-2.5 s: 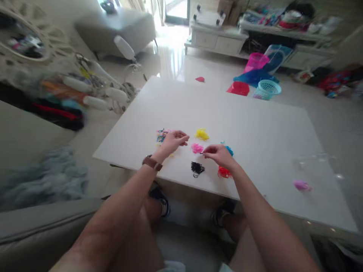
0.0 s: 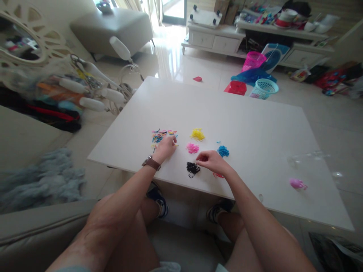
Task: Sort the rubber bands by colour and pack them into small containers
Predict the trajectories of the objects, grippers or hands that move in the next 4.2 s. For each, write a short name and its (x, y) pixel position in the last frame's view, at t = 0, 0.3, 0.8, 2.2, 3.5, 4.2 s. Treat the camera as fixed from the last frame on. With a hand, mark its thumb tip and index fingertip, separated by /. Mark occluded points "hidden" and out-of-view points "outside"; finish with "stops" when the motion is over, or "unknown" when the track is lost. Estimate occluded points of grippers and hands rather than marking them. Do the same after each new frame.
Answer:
yellow rubber band: (175, 143) (186, 150) (192, 155) (203, 141) hidden hidden
pink rubber band: hidden hidden hidden hidden (166, 141) (192, 148)
left hand: (173, 147)/(176, 145) (187, 153)/(186, 148) (191, 157)/(190, 152) (180, 136)/(181, 138) (165, 143)/(167, 144) (195, 149)/(192, 150)
right hand: (197, 163)/(197, 164) (196, 159)/(197, 158) (194, 156)/(193, 157) (201, 140)/(203, 142) (212, 138)/(212, 141) (192, 149)/(193, 149)

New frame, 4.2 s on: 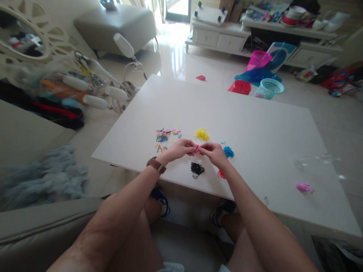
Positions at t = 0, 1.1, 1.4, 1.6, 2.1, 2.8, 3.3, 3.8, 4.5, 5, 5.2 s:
black rubber band: hidden hidden hidden (202, 152) (203, 165) hidden hidden hidden hidden hidden hidden
left hand: (200, 150)/(197, 151) (201, 152)/(200, 153) (201, 153)/(201, 153) (201, 153)/(201, 154) (201, 151)/(200, 153) (196, 150)/(196, 153) (174, 145)/(176, 145) unknown
right hand: (197, 149)/(198, 150) (213, 154)/(213, 154) (205, 154)/(203, 151) (204, 154)/(203, 154) (207, 166)/(205, 167) stops

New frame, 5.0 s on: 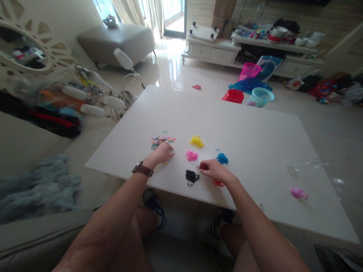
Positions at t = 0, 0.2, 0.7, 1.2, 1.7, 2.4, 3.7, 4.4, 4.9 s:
blue rubber band: (172, 150) (171, 149) (172, 147) (195, 154) (201, 156) (225, 155) hidden hidden hidden
left hand: (174, 153)/(174, 154) (170, 153)/(172, 153) (170, 152)/(173, 151) (193, 157)/(192, 156) (201, 157)/(199, 155) (202, 141)/(199, 137) (156, 147)/(155, 145) (158, 146)/(159, 147) (167, 146)/(164, 147)
right hand: (203, 172)/(200, 172) (202, 171)/(200, 172) (203, 170)/(201, 172) (196, 157)/(195, 155) (200, 157)/(201, 157) (225, 154)/(225, 155) (223, 153)/(222, 153) stops

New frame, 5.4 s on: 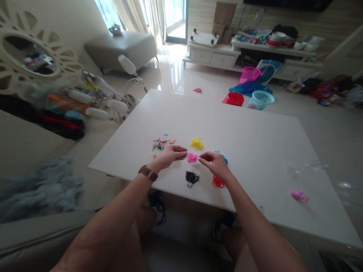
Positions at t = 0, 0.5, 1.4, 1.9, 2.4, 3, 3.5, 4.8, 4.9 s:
blue rubber band: (187, 153) (199, 155) (206, 154) (207, 155) (226, 156) hidden hidden hidden hidden
left hand: (189, 154)/(187, 152) (200, 155)/(197, 153) (207, 159)/(204, 156) (207, 159)/(203, 154) (205, 160)/(201, 154) (206, 160)/(203, 155) (206, 161)/(204, 155) (195, 154)/(193, 152) (193, 154)/(192, 153)
right hand: (199, 159)/(199, 160) (200, 154)/(202, 155) (208, 155)/(207, 155) (208, 155)/(208, 154) (226, 157)/(225, 157) (203, 161)/(203, 160) (205, 160)/(205, 159) (208, 157)/(209, 157) (208, 157)/(209, 157)

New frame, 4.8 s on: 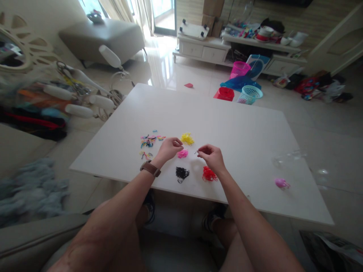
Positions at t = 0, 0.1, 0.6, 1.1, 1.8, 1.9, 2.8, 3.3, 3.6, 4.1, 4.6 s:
black rubber band: (196, 153) (196, 153) (191, 163) (188, 169) hidden hidden hidden hidden hidden hidden hidden
red rubber band: hidden hidden hidden hidden (149, 157) (150, 157) (151, 160) (171, 155) (185, 155) (188, 154) (209, 166)
left hand: (185, 149)/(183, 148) (183, 150)/(182, 148) (178, 146)/(178, 145) (151, 143)/(151, 143) (147, 158)/(149, 158) (147, 157)/(149, 158) (147, 161)/(149, 161) (172, 156)/(171, 155) (186, 157)/(184, 157) (191, 153)/(186, 154) (191, 152)/(188, 153)
right hand: (198, 152)/(199, 151) (198, 152)/(199, 152) (195, 163)/(192, 163) (190, 169)/(189, 171) (191, 163)/(189, 164) (191, 163)/(190, 164) (191, 164)/(190, 166) (187, 161)/(188, 164) (182, 157)/(183, 159) (186, 155)/(188, 155) (211, 166)/(210, 168)

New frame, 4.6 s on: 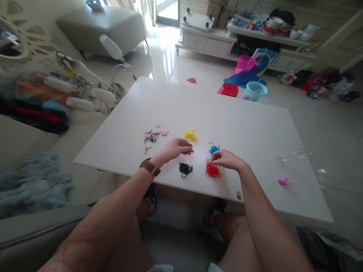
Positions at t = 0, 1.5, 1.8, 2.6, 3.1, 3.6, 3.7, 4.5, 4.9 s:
yellow rubber band: (192, 148) (200, 151) (200, 152) (196, 139) hidden hidden hidden hidden hidden
left hand: (195, 148)/(192, 149) (186, 164)/(189, 165) (189, 168)/(191, 167) (163, 148)/(164, 150) (149, 145)/(153, 140) (150, 143)/(153, 142) (151, 143)/(153, 140) (153, 142)/(153, 138) (153, 142)/(151, 138)
right hand: (214, 163)/(214, 164) (202, 150)/(202, 151) (202, 151)/(201, 151) (197, 136)/(197, 136) (197, 136)/(198, 136) (199, 137)/(200, 137) stops

